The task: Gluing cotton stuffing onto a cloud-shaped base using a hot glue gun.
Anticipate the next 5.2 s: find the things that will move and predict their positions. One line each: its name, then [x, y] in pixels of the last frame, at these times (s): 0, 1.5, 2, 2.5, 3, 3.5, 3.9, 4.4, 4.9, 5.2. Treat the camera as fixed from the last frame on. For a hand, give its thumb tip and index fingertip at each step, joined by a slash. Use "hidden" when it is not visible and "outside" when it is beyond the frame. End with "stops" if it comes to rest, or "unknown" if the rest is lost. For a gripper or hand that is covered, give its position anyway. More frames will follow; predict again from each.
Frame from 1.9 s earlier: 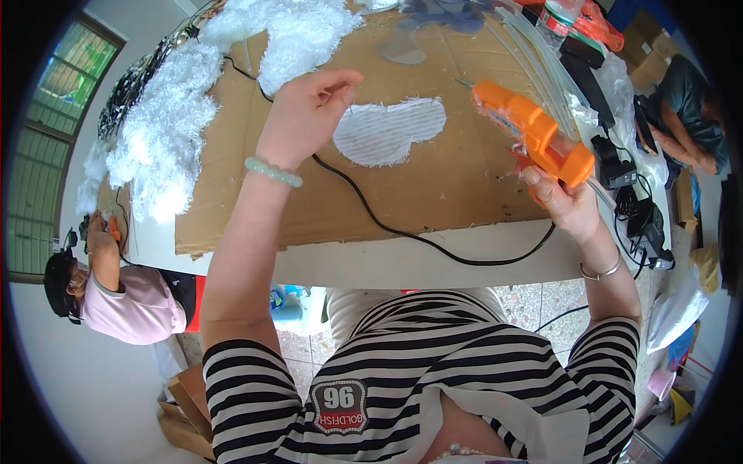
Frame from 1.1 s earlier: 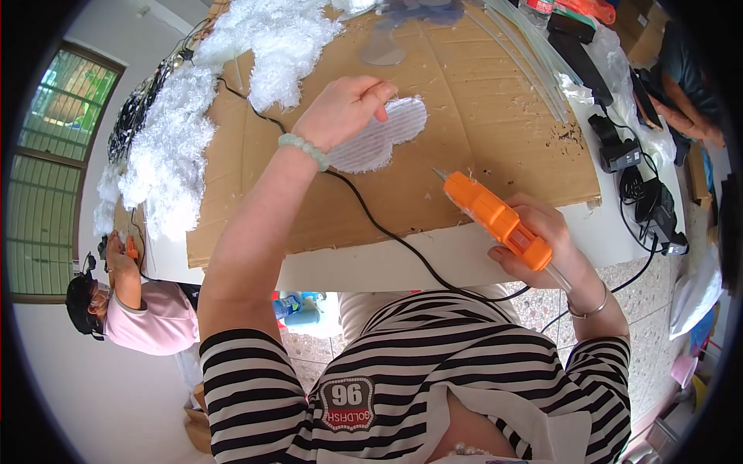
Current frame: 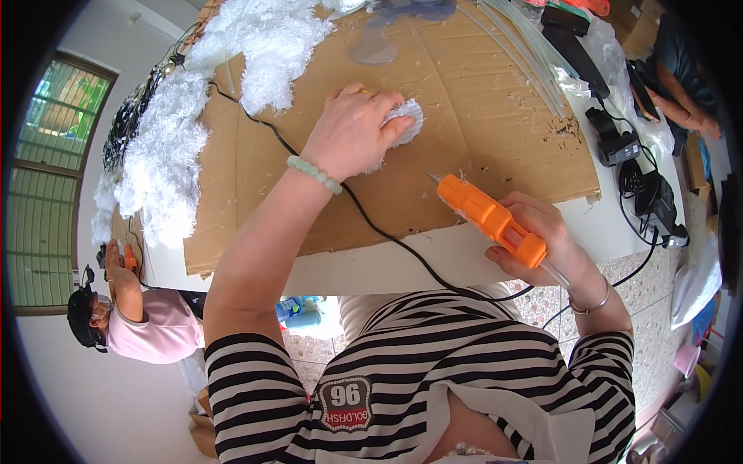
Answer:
orange hot glue gun: hidden [492, 220] [493, 219] [494, 219] [494, 219] [475, 184] [402, 111] [383, 111] [387, 120] [394, 124]
white cloud-shaped fabric piece: [392, 128] [378, 135] [375, 135] [369, 136] stops
left hand: [407, 124]/[395, 114] [344, 127]/[365, 116] [331, 115]/[354, 96] [315, 123]/[339, 102] [319, 116]/[345, 99] [298, 127]/[303, 107] [309, 136]/[317, 110] [321, 128]/[325, 97] stops

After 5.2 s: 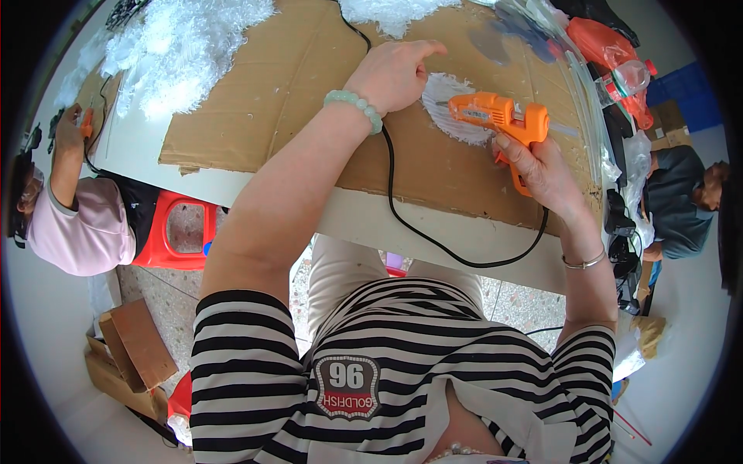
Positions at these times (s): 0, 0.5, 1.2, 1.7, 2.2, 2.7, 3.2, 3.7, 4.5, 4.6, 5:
orange hot glue gun: [505, 117] [502, 109] [514, 126] [509, 129] [529, 141] [555, 126] [534, 96] [534, 98] [525, 96] [525, 96] [548, 97]
white cloud-shaped fabric piece: [464, 114] [464, 114] [464, 114] [464, 114] [464, 114] [464, 114] [460, 108] [468, 110] [479, 113] [479, 113] [486, 115]
right hand: [501, 138]/[499, 142] [496, 128]/[497, 138] [508, 148]/[506, 148] [506, 151]/[508, 155] [523, 164]/[522, 163] [556, 140]/[533, 139] [538, 96]/[513, 98] [535, 95]/[509, 100] [524, 94]/[495, 91] [525, 94]/[496, 90] [544, 97]/[518, 94]

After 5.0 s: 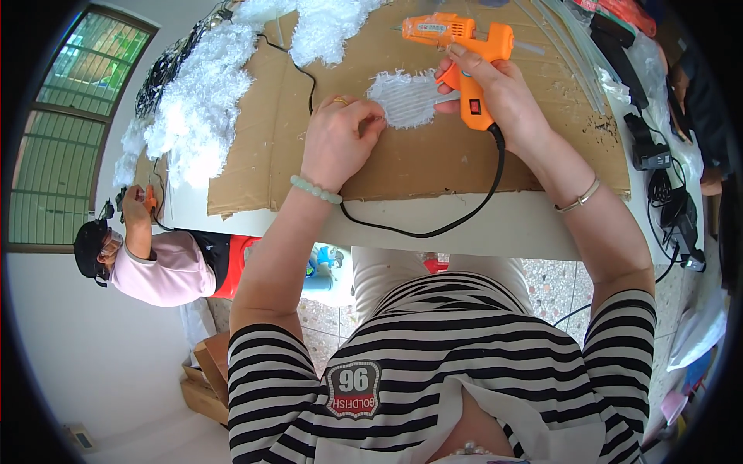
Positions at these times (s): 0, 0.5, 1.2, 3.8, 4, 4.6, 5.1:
orange hot glue gun: [467, 44] [459, 94] [468, 99] [486, 95] [478, 98] [504, 56] [480, 39]
white cloud-shaped fabric piece: [410, 97] [407, 96] [411, 93] [412, 96] [411, 94] [420, 92] [427, 87]
left hand: [376, 123]/[376, 115] [381, 111]/[378, 110] [382, 106]/[381, 107] [379, 92]/[384, 91] [373, 93]/[382, 87] [412, 120]/[402, 98] [412, 111]/[406, 108]
right hand: [454, 48]/[440, 59] [449, 109]/[456, 117] [464, 117]/[476, 127] [486, 114]/[495, 119] [477, 117]/[488, 121] [505, 54]/[487, 65] [474, 41]/[456, 55]

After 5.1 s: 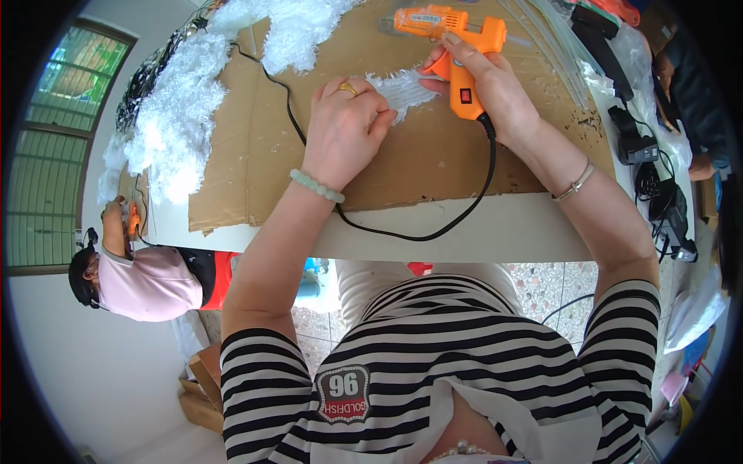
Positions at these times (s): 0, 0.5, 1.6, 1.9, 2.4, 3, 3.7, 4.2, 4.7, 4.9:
orange hot glue gun: [457, 38] [456, 50] [451, 53] [447, 54] [442, 56] [411, 77] [408, 84] [446, 44] [466, 36] [471, 36]
white cloud-shaped fabric piece: [403, 90] [401, 92] [388, 94] [386, 96] [387, 96] [379, 105] [379, 104] [392, 95] stops
left hand: [389, 116]/[382, 113] [381, 100]/[369, 98] [368, 124]/[369, 116] [329, 107]/[334, 96] [330, 103]/[328, 87] [337, 107]/[339, 85] [341, 107]/[340, 88] [356, 107]/[353, 100] [355, 103]/[351, 103] [344, 95]/[341, 100]
right hand: [451, 40]/[433, 55] [447, 50]/[430, 60] [444, 53]/[427, 64] [439, 57]/[424, 67] [436, 57]/[422, 71] [396, 95]/[413, 106] [401, 103]/[423, 109] [436, 45]/[426, 57] [464, 33]/[448, 47] [470, 31]/[454, 47]

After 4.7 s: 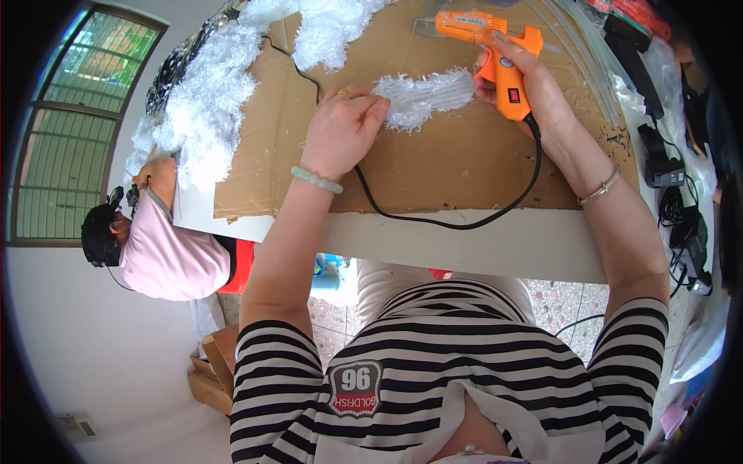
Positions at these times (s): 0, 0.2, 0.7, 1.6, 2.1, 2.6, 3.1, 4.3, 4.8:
orange hot glue gun: [497, 43] [501, 43] [499, 45] [459, 71] [444, 81] [441, 84] [520, 22] [580, 116] [629, 110]
white cloud-shaped fabric piece: [424, 96] [422, 97] [424, 95] [415, 102] [420, 105] [423, 107] [435, 99] [434, 100] [450, 72]
left hand: [383, 105]/[380, 104] [373, 97]/[370, 101] [373, 93]/[366, 90] [371, 86]/[374, 83] [373, 86]/[377, 80] [379, 87]/[379, 82] [386, 89]/[387, 93] [449, 93]/[438, 72] [447, 38]/[443, 29]
right hand: [495, 40]/[479, 53] [501, 37]/[485, 53] [498, 38]/[481, 53] [451, 79]/[448, 83] [434, 99]/[442, 98] [435, 101]/[451, 106] [517, 21]/[503, 34] [573, 142]/[586, 129] [606, 135]/[603, 118]

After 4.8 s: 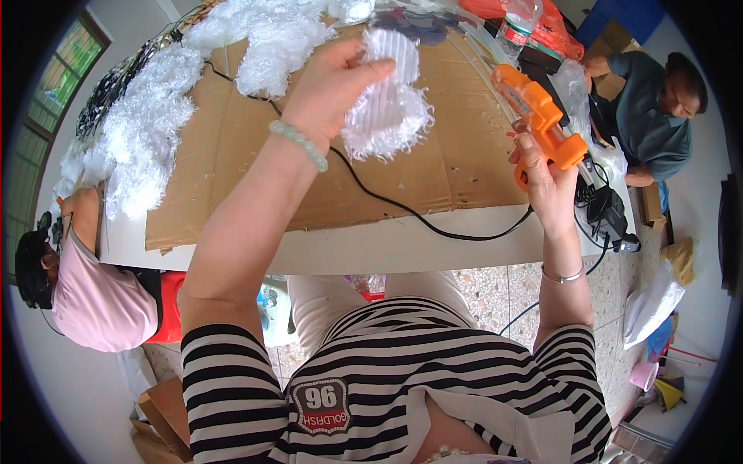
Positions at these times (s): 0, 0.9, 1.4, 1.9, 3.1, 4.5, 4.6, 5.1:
orange hot glue gun: [537, 116] [449, 104] [445, 118] [444, 119] [435, 102] [426, 95] [431, 97] [457, 93]
white cloud-shaped fabric piece: [387, 99] [377, 132] stops
left hand: [389, 69]/[383, 62] [377, 147]/[365, 146] [374, 153]/[368, 152] [372, 158]/[368, 149] [372, 154]/[367, 145] [371, 148]/[368, 149] [372, 148]/[369, 150] [371, 140]/[364, 142]
right hand: [519, 137]/[515, 126] [442, 120]/[442, 118] [439, 136]/[444, 134] [441, 137]/[447, 139] [428, 113]/[440, 126] [420, 110]/[434, 114] [427, 111]/[440, 113] [447, 110]/[454, 110]

